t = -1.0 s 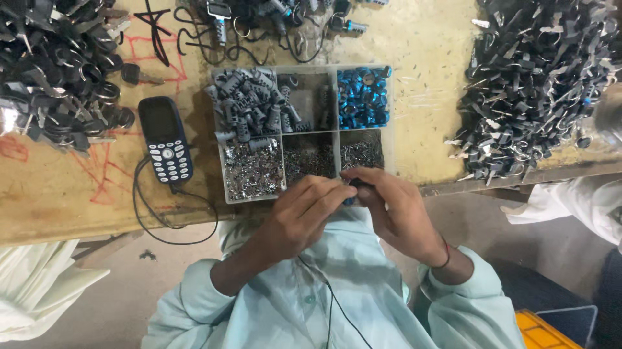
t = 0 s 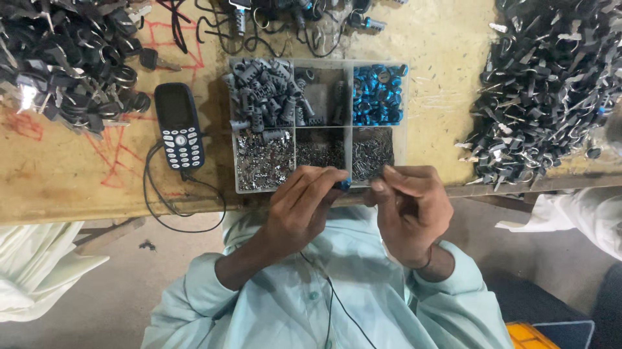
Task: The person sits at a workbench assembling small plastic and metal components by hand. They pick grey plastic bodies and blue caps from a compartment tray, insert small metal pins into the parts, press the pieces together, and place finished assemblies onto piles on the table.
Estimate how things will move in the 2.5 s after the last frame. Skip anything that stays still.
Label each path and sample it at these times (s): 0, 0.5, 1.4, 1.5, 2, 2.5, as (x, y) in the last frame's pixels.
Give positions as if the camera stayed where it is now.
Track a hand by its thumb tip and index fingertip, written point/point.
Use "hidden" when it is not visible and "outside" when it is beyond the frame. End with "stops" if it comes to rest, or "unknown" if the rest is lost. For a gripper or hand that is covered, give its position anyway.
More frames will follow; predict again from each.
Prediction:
grey lock cylinder with blue cap: (343, 184) (388, 255) (347, 202) (343, 197) (324, 172) (328, 174)
left hand: (332, 191)/(339, 171) (320, 206)/(325, 190) (264, 178)/(264, 167) (270, 178)/(266, 172) (314, 172)/(317, 160) (318, 178)/(322, 162)
right hand: (382, 184)/(393, 177) (387, 230)/(384, 221) (319, 170)/(326, 163) (317, 170)/(323, 161) (330, 163)/(319, 169) (335, 161)/(329, 171)

